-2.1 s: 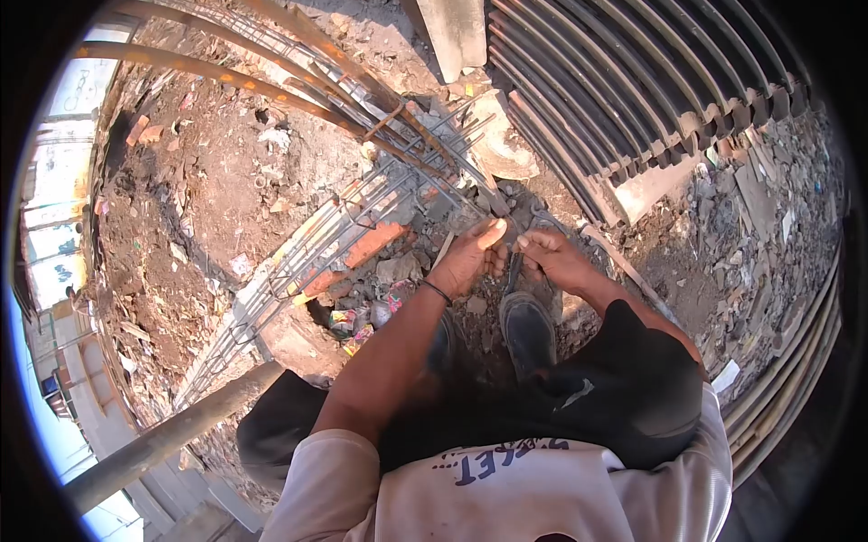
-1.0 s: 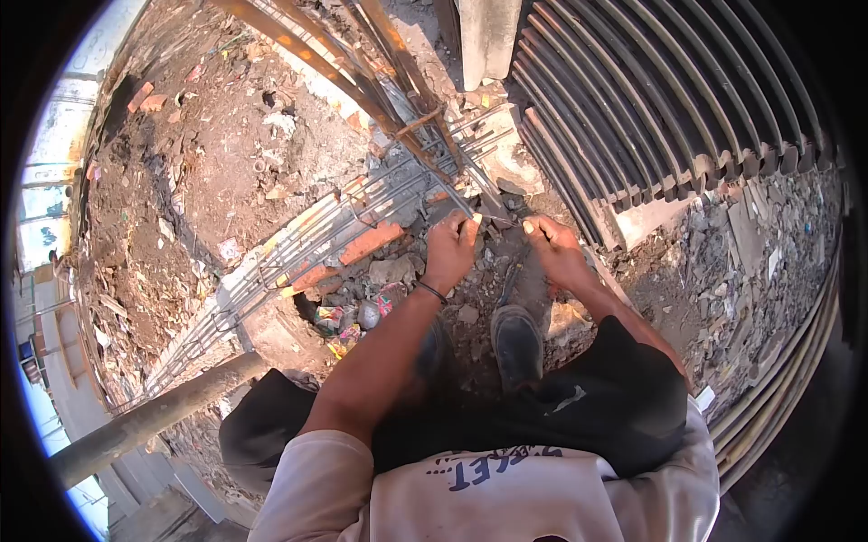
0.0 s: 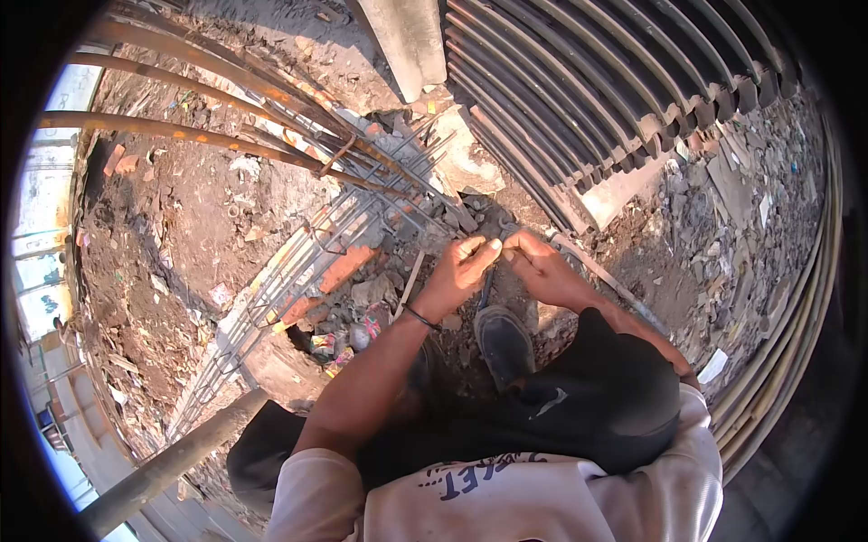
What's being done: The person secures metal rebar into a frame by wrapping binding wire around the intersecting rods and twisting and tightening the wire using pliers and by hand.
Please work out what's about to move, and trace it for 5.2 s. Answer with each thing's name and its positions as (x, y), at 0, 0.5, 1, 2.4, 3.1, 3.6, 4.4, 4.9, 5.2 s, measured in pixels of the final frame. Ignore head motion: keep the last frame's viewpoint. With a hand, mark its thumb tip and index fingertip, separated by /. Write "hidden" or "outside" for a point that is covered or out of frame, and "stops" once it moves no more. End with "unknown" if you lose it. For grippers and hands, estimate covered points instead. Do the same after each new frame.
thin piece of binding wire: (502, 245) (517, 301) (508, 309) (427, 212) (396, 190) (391, 186) (392, 182) (394, 192) (406, 208)
left hand: (496, 244)/(489, 266) (513, 301)/(504, 311) (504, 309)/(498, 320) (396, 217)/(407, 216) (381, 197)/(390, 196) (384, 195)/(392, 186) (386, 192)/(394, 185) (387, 196)/(392, 197) (393, 198)/(399, 199)
right hand: (511, 249)/(511, 247) (538, 303)/(530, 301) (520, 314)/(522, 310) (473, 223)/(456, 207) (445, 195)/(394, 178) (415, 189)/(387, 179) (401, 178)/(380, 176) (408, 205)/(392, 191) (421, 220)/(405, 205)

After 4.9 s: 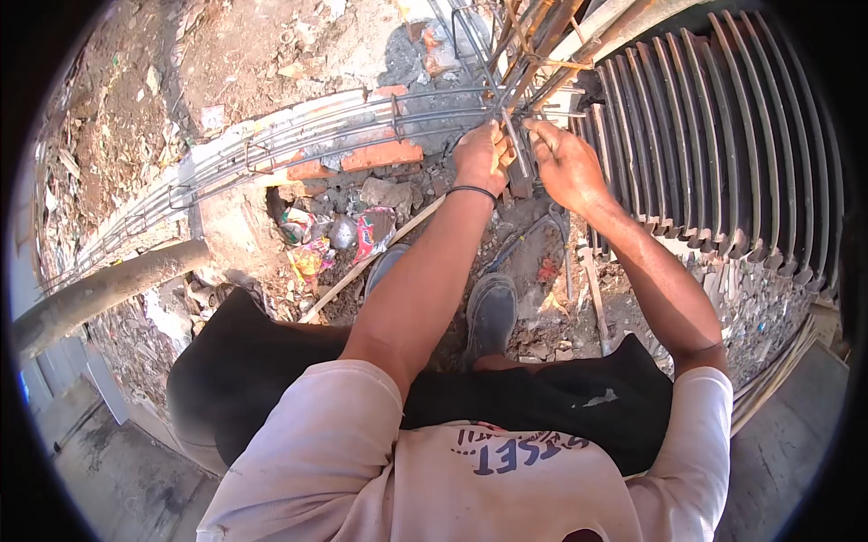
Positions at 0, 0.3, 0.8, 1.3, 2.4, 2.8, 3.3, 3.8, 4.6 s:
metal pliers with blue-grey handles: (545, 228) (545, 228) (545, 228) (545, 228) (545, 228) (605, 239) (520, 293) (525, 297) (540, 294)
thin piece of binding wire: (515, 122) (512, 143) (507, 146) stops
left hand: (491, 119)/(495, 123) (498, 126)/(503, 129) (499, 129)/(505, 128) (493, 123)/(508, 133) (502, 143)/(512, 141) (513, 146)/(524, 139) (502, 138)/(509, 125) (503, 132)/(520, 134) (501, 132)/(513, 130)
right hand: (540, 146)/(530, 123) (531, 165)/(520, 141) (517, 183)/(509, 153) (529, 177)/(514, 145) (570, 276)/(580, 269) (624, 267)/(626, 257) (513, 325)/(523, 315) (529, 309)/(535, 300) (560, 314)/(555, 308)

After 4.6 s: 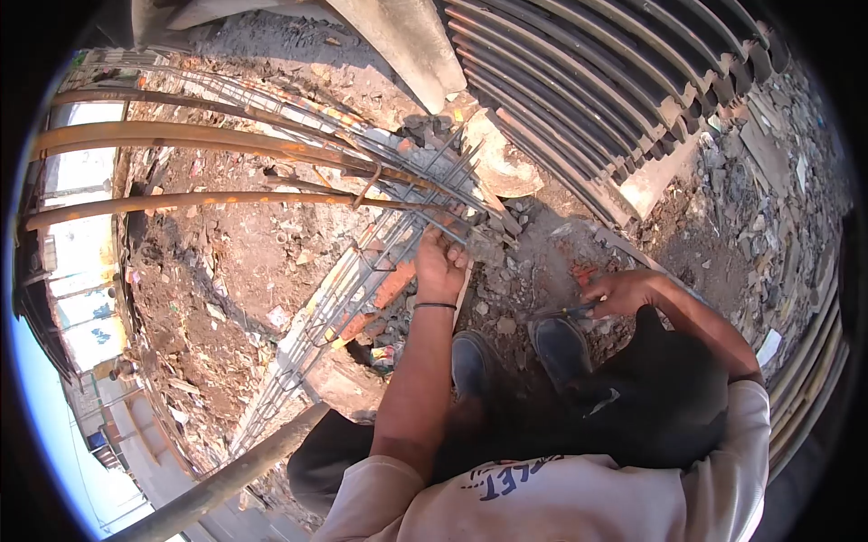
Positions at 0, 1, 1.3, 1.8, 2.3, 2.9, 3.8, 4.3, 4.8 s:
metal pliers with blue-grey handles: (567, 312) (489, 248) (486, 244) (482, 245) (480, 247) (477, 250) (492, 277) (499, 255) (512, 253)
thin piece of binding wire: (443, 224) (442, 224) (446, 219) (437, 226) (438, 224) (441, 225) (474, 222) (477, 219) (488, 216)
left hand: (433, 220)/(442, 209) (433, 224)/(439, 211) (432, 222)/(445, 211) (435, 221)/(437, 211) (438, 219)/(449, 213) (436, 219)/(448, 218) (474, 213)/(487, 213) (476, 213)/(484, 219) (479, 206)/(492, 208)
right hand: (592, 319)/(592, 313) (528, 282)/(529, 275) (518, 276)/(516, 265) (506, 269)/(504, 258) (507, 274)/(506, 256) (502, 277)/(501, 262) (511, 257)/(502, 277) (510, 274)/(517, 255) (523, 272)/(531, 247)

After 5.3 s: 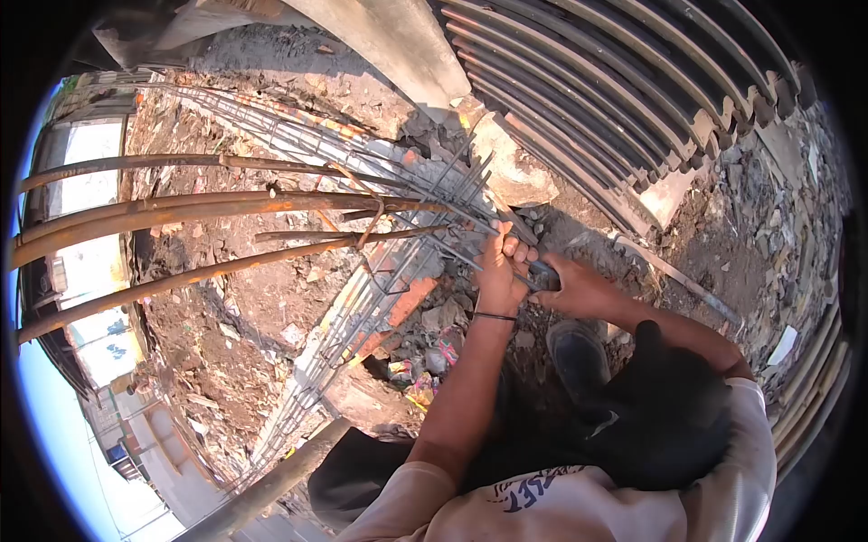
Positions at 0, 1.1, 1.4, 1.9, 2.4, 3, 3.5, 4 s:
metal pliers with blue-grey handles: (532, 266) (519, 263) (531, 265) (520, 275) (553, 286) (599, 266) hidden hidden
thin piece of binding wire: (505, 229) (493, 237) (499, 232) (481, 251) (517, 271) (535, 278) (562, 277) (557, 272)
left hand: (496, 223)/(509, 225) (489, 228)/(502, 224) (496, 227)/(505, 222) (468, 245)/(491, 244) (505, 271)/(527, 262) (537, 274)/(540, 279) (566, 289)/(571, 296) (554, 277)/(555, 289)
right hand: (530, 302)/(538, 296) (531, 300)/(536, 290) (533, 278)/(544, 256) (542, 298)/(537, 266) (576, 306)/(583, 291) (604, 289)/(614, 277) (566, 275)/(561, 265) (565, 276)/(568, 270)

